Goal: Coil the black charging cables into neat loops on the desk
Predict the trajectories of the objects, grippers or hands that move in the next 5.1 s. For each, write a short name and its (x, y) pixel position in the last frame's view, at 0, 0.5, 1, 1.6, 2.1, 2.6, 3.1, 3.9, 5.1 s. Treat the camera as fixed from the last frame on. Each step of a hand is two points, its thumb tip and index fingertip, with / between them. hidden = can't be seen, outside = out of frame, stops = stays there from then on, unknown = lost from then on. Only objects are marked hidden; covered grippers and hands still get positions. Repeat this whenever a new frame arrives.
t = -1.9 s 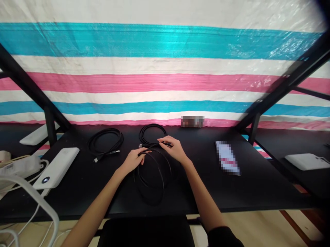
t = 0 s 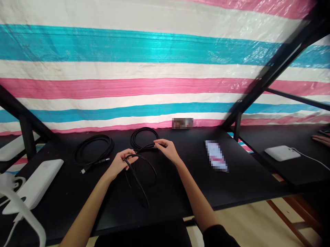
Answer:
black USB cable: (143, 172) (145, 171) (146, 175) (147, 162) (148, 160) (150, 162) (155, 148) (147, 160) (145, 176)
left hand: (138, 157)/(135, 156) (138, 158)/(138, 147) (137, 166)/(142, 155) (131, 148)/(132, 146) (135, 151)/(136, 144) (125, 145)/(125, 153) (124, 145)/(125, 151) (131, 148)/(139, 146) (143, 163)/(146, 158)
right hand: (155, 144)/(154, 142) (154, 146)/(150, 142) (153, 147)/(149, 144) (158, 138)/(150, 139) (154, 144)/(151, 142) (160, 141)/(153, 141) (178, 133)/(166, 135) (154, 142)/(149, 142) (142, 158)/(144, 155)

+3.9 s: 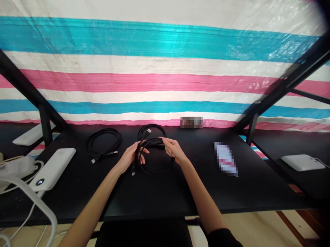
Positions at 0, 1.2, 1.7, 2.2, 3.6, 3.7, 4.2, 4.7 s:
black USB cable: (154, 156) (152, 172) (153, 160) (152, 154) (141, 146) (141, 146) (149, 141) (155, 159)
left hand: (139, 143)/(147, 142) (150, 159)/(152, 154) (145, 152)/(148, 149) (141, 145)/(140, 153) (127, 140)/(120, 152) (127, 140)/(120, 153) (145, 149)/(149, 155) (146, 161)/(152, 163)
right hand: (163, 139)/(156, 139) (150, 153)/(151, 151) (156, 144)/(158, 143) (158, 142)/(159, 135) (147, 154)/(144, 154) (145, 153)/(142, 156) (159, 141)/(157, 140) (161, 140)/(163, 133)

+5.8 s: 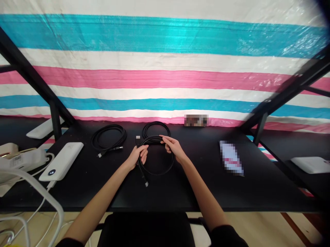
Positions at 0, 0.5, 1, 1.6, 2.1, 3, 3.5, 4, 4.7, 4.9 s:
black USB cable: (156, 155) (146, 144) (156, 141) (160, 138) (159, 128) (158, 132) stops
left hand: (149, 145)/(142, 156) (136, 138)/(131, 148) (151, 149)/(152, 154) (153, 146)/(156, 149) (158, 134)/(158, 136) (161, 141)/(163, 147) (157, 141)/(165, 149) (156, 141)/(157, 142) (155, 137)/(158, 142) (155, 138)/(159, 143)
right hand: (163, 139)/(159, 135) (156, 145)/(155, 142) (167, 136)/(163, 133) (171, 134)/(167, 130) (173, 132)/(169, 128) (165, 138)/(168, 132) (166, 138)/(167, 133) (166, 138)/(165, 133) (166, 136)/(167, 136) (166, 136)/(168, 136)

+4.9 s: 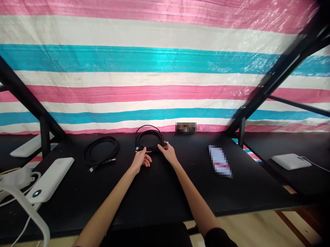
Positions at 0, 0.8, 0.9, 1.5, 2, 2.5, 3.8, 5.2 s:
black USB cable: (102, 151) (103, 151) (104, 151) (108, 138) (150, 150) (151, 156) (152, 160) (154, 155)
left hand: (147, 147)/(152, 152) (119, 150)/(114, 147) (120, 150)/(116, 146) (114, 143)/(106, 138) (156, 165)/(157, 156) (146, 151)/(148, 148) (139, 142)/(141, 150) (142, 143)/(143, 146)
right hand: (158, 145)/(160, 144) (170, 139)/(165, 144) (170, 140)/(166, 144) (166, 139)/(162, 143) (175, 134)/(159, 137) (162, 142)/(158, 141) (162, 141)/(160, 141) (144, 170)/(142, 155)

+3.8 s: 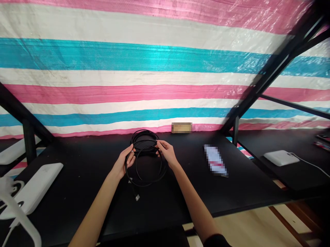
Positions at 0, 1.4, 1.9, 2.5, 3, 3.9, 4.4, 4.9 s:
black USB cable: (146, 163) (148, 157) (148, 157) (150, 159) (155, 156) (145, 151) (146, 150) (147, 153)
left hand: (133, 144)/(136, 152) (137, 145)/(137, 148) (134, 144)/(138, 148) (130, 143)/(135, 147) (128, 143)/(134, 149) (82, 151)/(89, 156) (101, 150)/(103, 155) (109, 140)/(113, 143)
right hand: (157, 143)/(155, 142) (138, 174)/(136, 158) (136, 172)/(134, 160) (152, 158)/(154, 162) (169, 151)/(171, 157) (161, 142)/(160, 141) (160, 142)/(160, 138) (162, 146)/(161, 139)

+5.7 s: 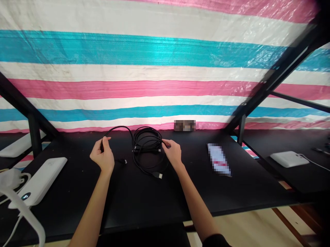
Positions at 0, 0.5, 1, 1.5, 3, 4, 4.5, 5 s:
black USB cable: (148, 154) (147, 157) (147, 161) (146, 161) (145, 152) (146, 155) (146, 148) (147, 151)
left hand: (105, 139)/(110, 137) (129, 142)/(128, 138) (138, 148)/(138, 140) (137, 145)/(138, 146) (115, 135)/(123, 137) (134, 142)/(139, 147) (129, 141)/(134, 144) (132, 142)/(135, 140)
right hand: (164, 143)/(161, 140) (158, 146)/(157, 140) (154, 145)/(151, 145) (154, 145)/(151, 145) (158, 141)/(158, 141) (157, 143)/(155, 141) (165, 138)/(162, 137) (168, 139)/(167, 147)

